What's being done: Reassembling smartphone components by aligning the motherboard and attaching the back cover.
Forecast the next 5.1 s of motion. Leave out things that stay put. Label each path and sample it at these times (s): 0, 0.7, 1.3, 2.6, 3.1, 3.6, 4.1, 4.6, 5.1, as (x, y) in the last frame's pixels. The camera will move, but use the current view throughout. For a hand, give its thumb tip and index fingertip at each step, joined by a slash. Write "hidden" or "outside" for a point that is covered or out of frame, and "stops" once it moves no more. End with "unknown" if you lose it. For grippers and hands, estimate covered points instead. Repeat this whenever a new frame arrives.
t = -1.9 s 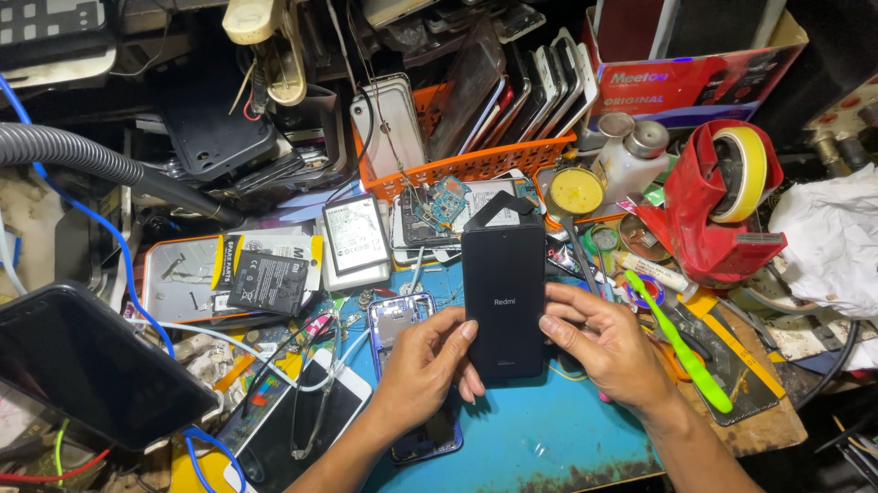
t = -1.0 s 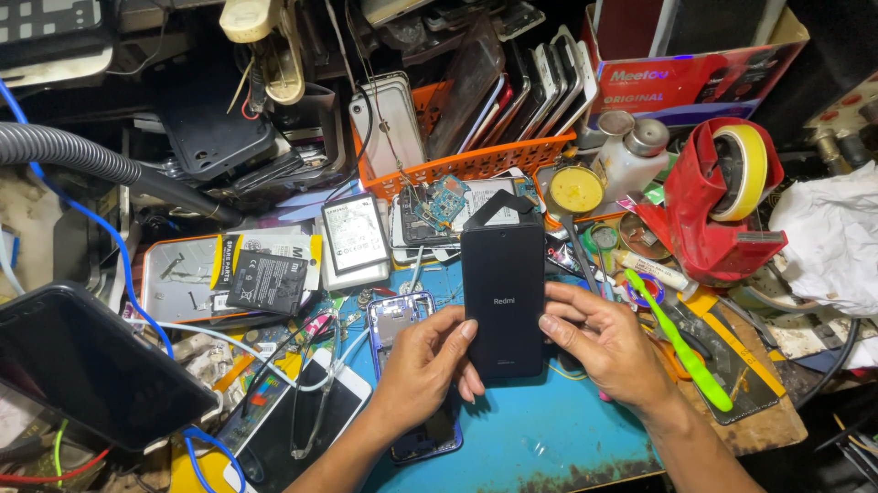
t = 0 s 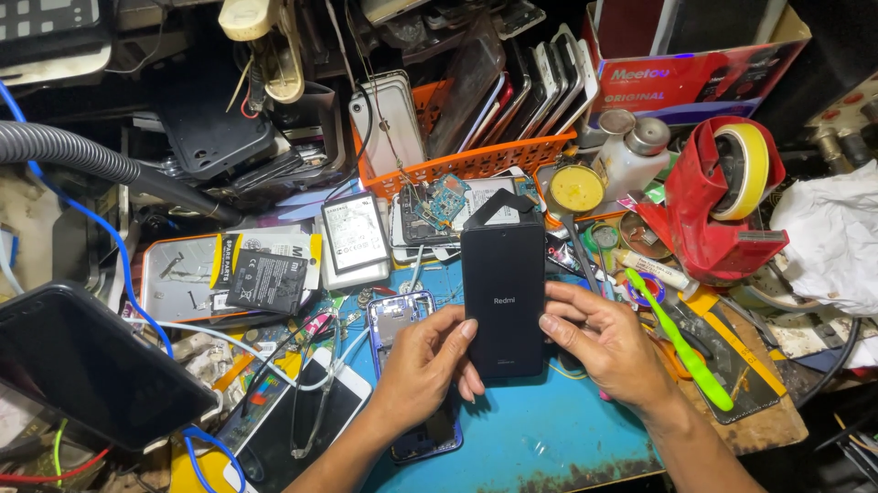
left hand: (474, 323)/(482, 341) (473, 323)/(480, 343) (473, 322)/(482, 340) (475, 323)/(481, 341) (475, 322)/(478, 346) (473, 322)/(478, 344) (481, 331)/(499, 316) (481, 331)/(496, 332) (479, 330)/(498, 326)

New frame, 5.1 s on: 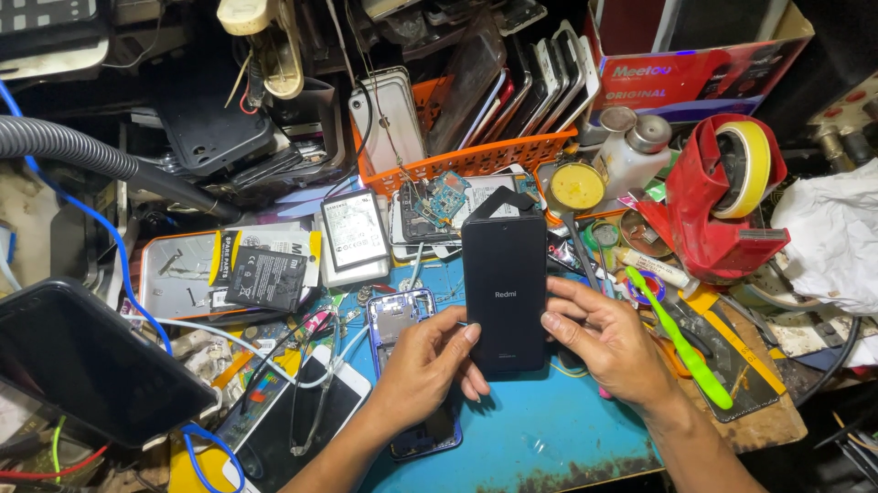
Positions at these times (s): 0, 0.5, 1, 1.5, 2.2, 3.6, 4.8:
left hand: (479, 328)/(498, 324) (477, 326)/(496, 326) (477, 327)/(496, 325) (477, 327)/(496, 323) (478, 326)/(495, 326) (477, 327)/(494, 326) (478, 326)/(486, 340)

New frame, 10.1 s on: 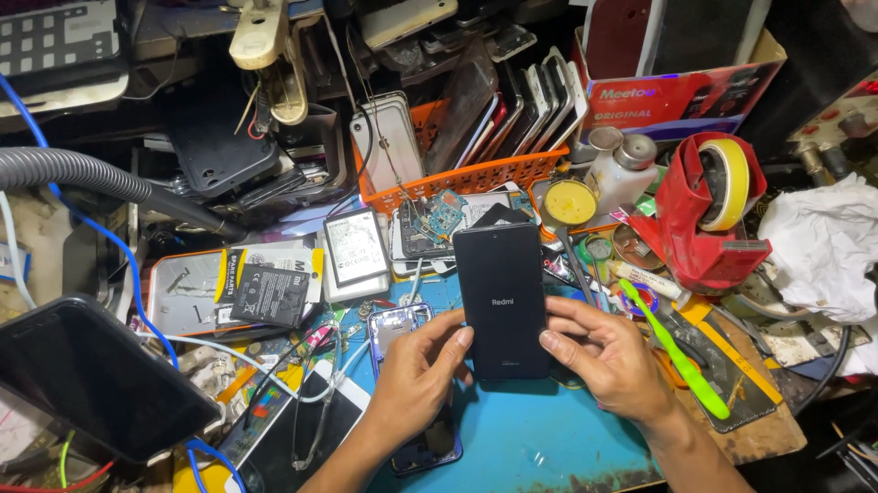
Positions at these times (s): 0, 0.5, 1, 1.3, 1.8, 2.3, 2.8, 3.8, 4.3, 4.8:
black Redmi smartphone with exposed back: (502, 303) (483, 308) (488, 331) (492, 337) (494, 345) (502, 355) (503, 358) (507, 361) (493, 353) (495, 355)
left hand: (469, 332)/(484, 316) (451, 299)/(514, 300) (488, 318)/(523, 317) (492, 321)/(523, 319) (490, 318)/(518, 339) (501, 330)/(515, 338) (503, 330)/(516, 343) (506, 334)/(503, 359) (491, 323)/(511, 321) (494, 326)/(512, 326)
right hand: (546, 342)/(544, 299) (488, 370)/(486, 332) (512, 299)/(523, 276) (503, 307)/(512, 258) (517, 298)/(524, 274) (514, 294)/(525, 286) (517, 290)/(525, 290) (509, 299)/(534, 300) (509, 316)/(512, 279) (511, 306)/(513, 279)

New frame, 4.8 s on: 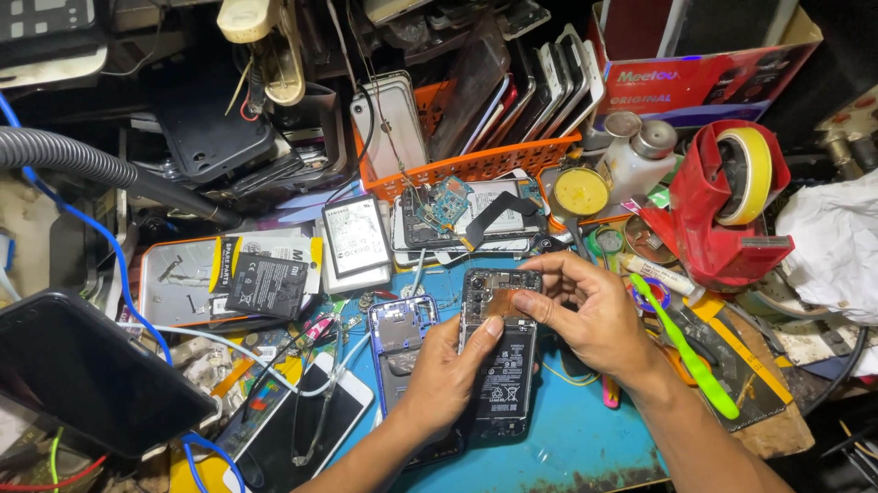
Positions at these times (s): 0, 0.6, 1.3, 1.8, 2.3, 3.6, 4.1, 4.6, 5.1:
black Redmi smartphone with exposed back: (499, 352) (498, 349) (507, 355) (480, 335) (478, 336) (486, 344) (481, 344) (482, 346) (487, 348)
left hand: (499, 322)/(517, 322) (497, 318)/(517, 317) (509, 325)/(526, 327) (486, 312)/(503, 302) (483, 314)/(492, 294) (493, 319)/(499, 299) (488, 319)/(498, 307) (490, 321)/(498, 310) (493, 322)/(501, 301)
right hand: (517, 301)/(519, 272) (518, 299)/(524, 244) (504, 301)/(511, 256) (532, 316)/(511, 273) (509, 332)/(492, 287) (494, 347)/(481, 301) (509, 326)/(504, 277) (506, 326)/(506, 280) (497, 343)/(487, 295)

